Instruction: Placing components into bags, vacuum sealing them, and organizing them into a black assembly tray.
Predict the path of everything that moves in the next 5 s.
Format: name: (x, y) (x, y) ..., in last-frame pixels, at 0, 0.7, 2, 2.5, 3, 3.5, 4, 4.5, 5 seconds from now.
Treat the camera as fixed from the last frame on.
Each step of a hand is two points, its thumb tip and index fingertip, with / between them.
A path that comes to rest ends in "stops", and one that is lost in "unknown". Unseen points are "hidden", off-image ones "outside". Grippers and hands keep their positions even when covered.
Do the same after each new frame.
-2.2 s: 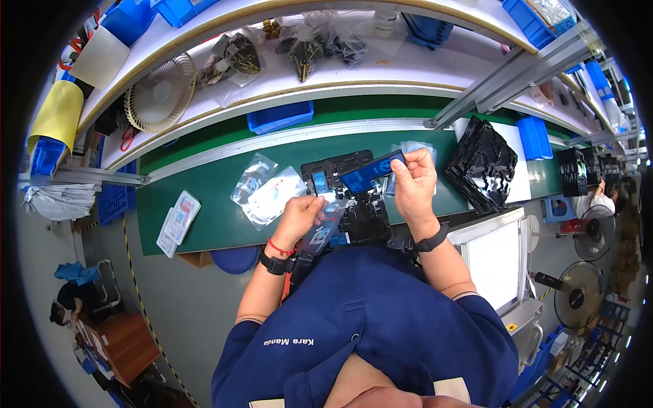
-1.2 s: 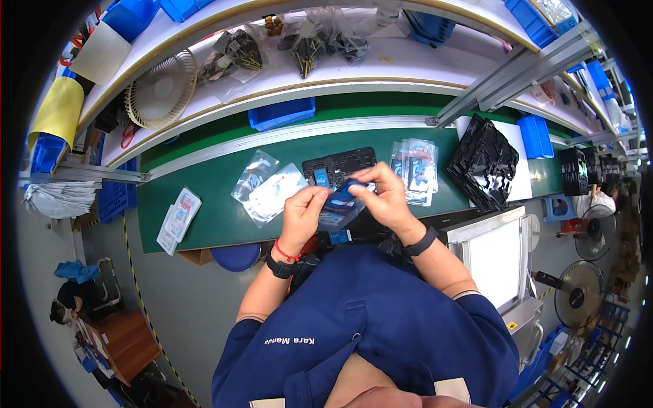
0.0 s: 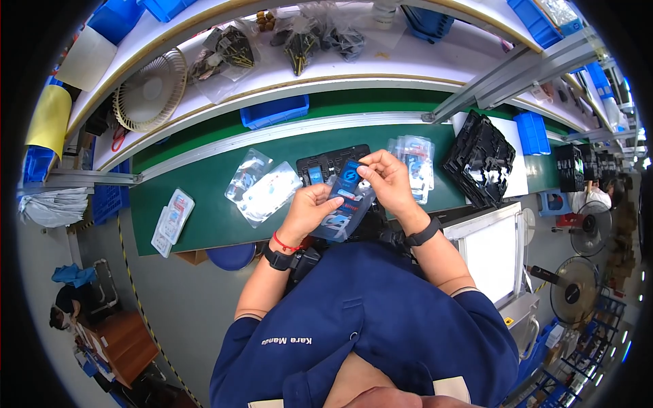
flat blue and black component: (349, 181) (344, 199) hidden hidden hidden hidden hidden hidden hidden
flat blue and black component: (316, 175) (316, 175) (325, 184) (301, 213) (311, 168) (328, 181) (327, 189) (382, 167) (382, 167)
clear printed plastic bag: hidden hidden (278, 194) (239, 190) (279, 197) (319, 194) (324, 187) (382, 163) (382, 163)
left hand: (340, 200)/(341, 198) (334, 191)/(342, 186) (274, 202)/(273, 200) (240, 196)/(242, 196) (277, 202)/(273, 201) (320, 196)/(328, 197) (323, 196)/(331, 188) (317, 230)/(304, 200) (322, 229)/(300, 193)
right hand: (359, 170)/(360, 164) (353, 183)/(345, 178) (321, 178)/(324, 168) (293, 210)/(289, 188) (321, 160)/(318, 148) (351, 163)/(354, 160) (345, 175)/(339, 173) (353, 181)/(354, 172) (332, 211)/(332, 202)

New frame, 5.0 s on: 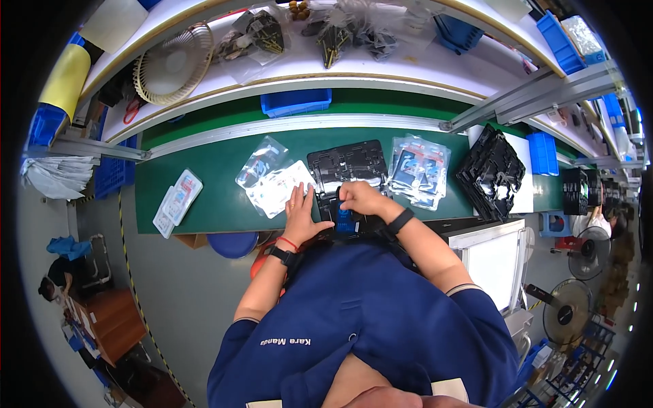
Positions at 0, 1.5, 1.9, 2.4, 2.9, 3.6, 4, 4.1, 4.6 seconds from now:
flat blue and black component: (345, 217) (308, 188) (320, 200) (317, 195) (320, 200) stops
left hand: (329, 225)/(312, 188) (313, 195)/(320, 188) (325, 203)/(326, 195) (320, 201)/(327, 196) (324, 206)/(331, 201) (324, 202)/(329, 196) (329, 206)/(331, 199) (326, 203)/(329, 197) (323, 203)/(326, 200)
right hand: (342, 209)/(343, 199) (350, 194)/(353, 190) (349, 194)/(350, 192) (352, 193)/(356, 191) (351, 198)/(356, 196) (352, 193)/(357, 194) (357, 195)/(359, 196) (354, 198)/(356, 199) (349, 193)/(353, 192)

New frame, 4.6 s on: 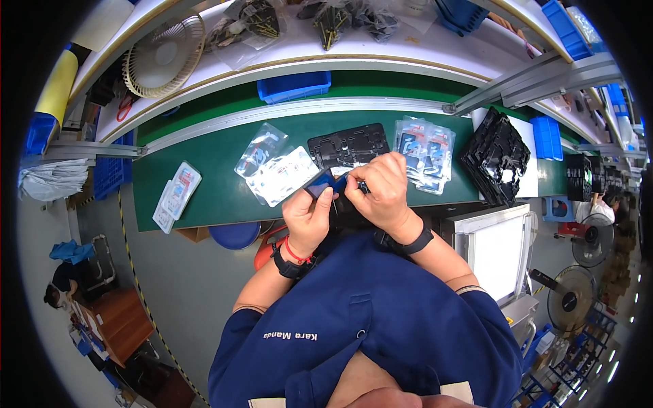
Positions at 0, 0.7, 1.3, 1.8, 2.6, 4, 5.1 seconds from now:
flat blue and black component: (324, 186) (320, 186) (321, 189) (331, 200) (315, 183) (361, 176) (359, 173)
clear printed plastic bag: hidden hidden hidden hidden hidden (290, 177) (324, 182)
small white sticker: hidden hidden hidden hidden (351, 190) (386, 123) (384, 130)
left hand: (328, 189)/(330, 185) (326, 192)/(329, 191) (327, 193)/(328, 189) (334, 198)/(333, 186) (321, 190)/(327, 185) (271, 173)/(277, 170) (329, 196)/(324, 191)
right hand: (355, 178)/(359, 177) (351, 181)/(355, 175) (354, 186)/(361, 186) (354, 182)/(360, 184) (361, 196)/(363, 197) (367, 167)/(388, 133) (369, 167)/(392, 139)

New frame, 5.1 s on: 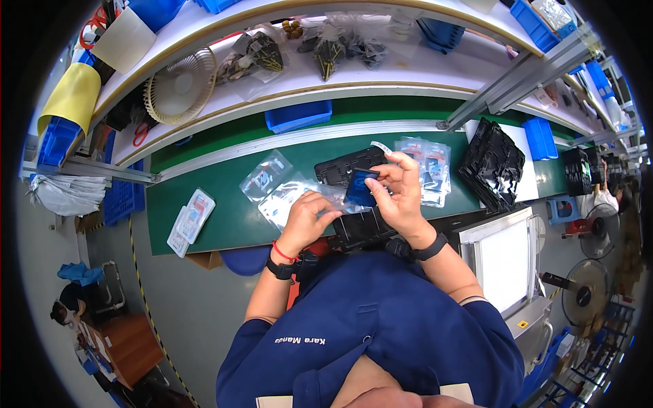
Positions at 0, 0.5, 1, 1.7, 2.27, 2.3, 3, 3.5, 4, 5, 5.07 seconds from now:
flat blue and black component: (362, 188) (348, 194) (360, 179) (441, 203) (490, 222) (489, 224) (422, 173) hidden hidden hidden hidden
clear printed plastic bag: (332, 201) (344, 187) (355, 169) (439, 189) (491, 210) (489, 213) (422, 168) hidden hidden hidden hidden
small white sticker: (381, 147) (393, 166) (398, 194) (442, 217) hidden hidden hidden hidden hidden hidden hidden
stack of bagged components: (428, 170) (428, 170) (428, 170) (428, 170) (428, 170) (428, 170) (417, 167) (413, 174) (418, 175) (422, 186) (421, 192)
left hand: (337, 214)/(332, 210) (318, 188)/(343, 178) (313, 164)/(332, 148) (411, 167)/(431, 158) (475, 193)/(488, 192) (477, 196)/(490, 196) (407, 161)/(396, 156) (409, 187)/(393, 175) (416, 183)/(396, 173) (418, 196)/(418, 166) (413, 198)/(417, 173)
right hand: (371, 182)/(389, 155) (384, 195)/(401, 176) (382, 216)/(392, 211) (441, 224)/(449, 226) (482, 236)/(499, 223) (479, 237)/(496, 223) (416, 185)/(428, 182) (413, 191)/(437, 180) (416, 187)/(430, 183) (426, 194)/(441, 169) (424, 197)/(439, 172)

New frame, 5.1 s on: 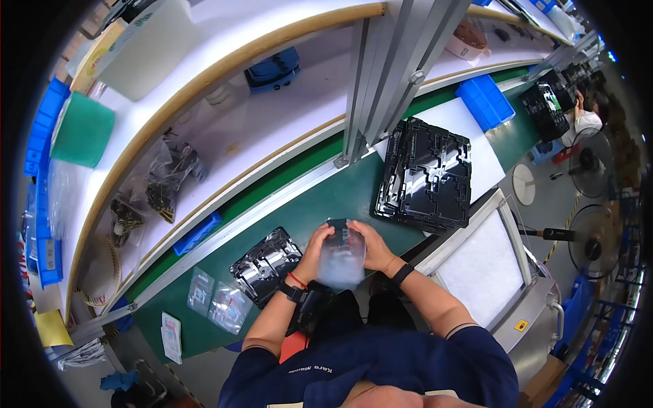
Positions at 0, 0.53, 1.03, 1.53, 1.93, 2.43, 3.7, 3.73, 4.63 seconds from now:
stack of bagged components: (342, 253) (342, 222) (358, 237) (483, 259) (482, 251) (459, 249) (463, 244) (462, 244) (471, 245)
bagged blue component: hidden hidden hidden (487, 266) (501, 268) (494, 221) stops
left hand: (339, 258)/(333, 231) (341, 247)/(333, 215) (348, 266)/(350, 238) (464, 284)/(467, 265) (471, 265)/(467, 261) (448, 268)/(446, 254) (452, 255)/(449, 247) (452, 255)/(449, 247) (462, 258)/(457, 247)
right hand: (348, 256)/(354, 222) (343, 244)/(351, 211) (352, 270)/(361, 233) (471, 273)/(481, 268) (492, 271)/(493, 268) (489, 221)/(492, 226) (492, 240)/(492, 240) (490, 241)/(491, 240) (485, 246)/(489, 251)

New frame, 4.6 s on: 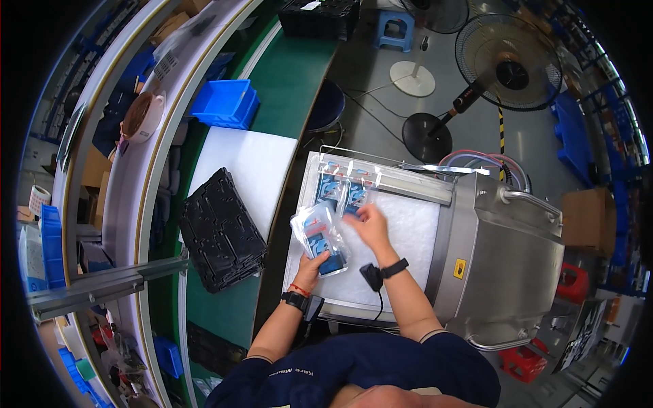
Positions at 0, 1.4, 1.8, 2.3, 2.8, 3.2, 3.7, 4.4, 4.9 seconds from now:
stack of bagged components: (319, 239) (330, 226) (333, 232) (343, 229) (336, 234) (343, 233) (334, 238) stops
bagged blue component: hidden (359, 232) (397, 206) stops
bagged blue component: hidden hidden hidden (363, 236) (414, 212) stops
bagged blue component: hidden hidden hidden hidden hidden (359, 243) (421, 218) stops
sealer's wire clamp bar: (369, 156) (369, 156) (369, 156) (369, 156) (369, 156) (369, 156) (369, 156) (374, 158) (372, 170)
left hand: (327, 253)/(324, 242) (336, 243)/(338, 233) (334, 244)/(336, 237) (347, 244)/(348, 236) (339, 248)/(339, 240) (349, 252)/(348, 241) (338, 254)/(337, 246) stops
right hand: (347, 218)/(360, 217) (361, 230)/(364, 229) (402, 207)/(405, 205) (362, 233)/(366, 233) (418, 212)/(428, 208) (359, 242)/(366, 241) (425, 215)/(435, 206) (422, 185)/(425, 179) (420, 173)/(416, 173)

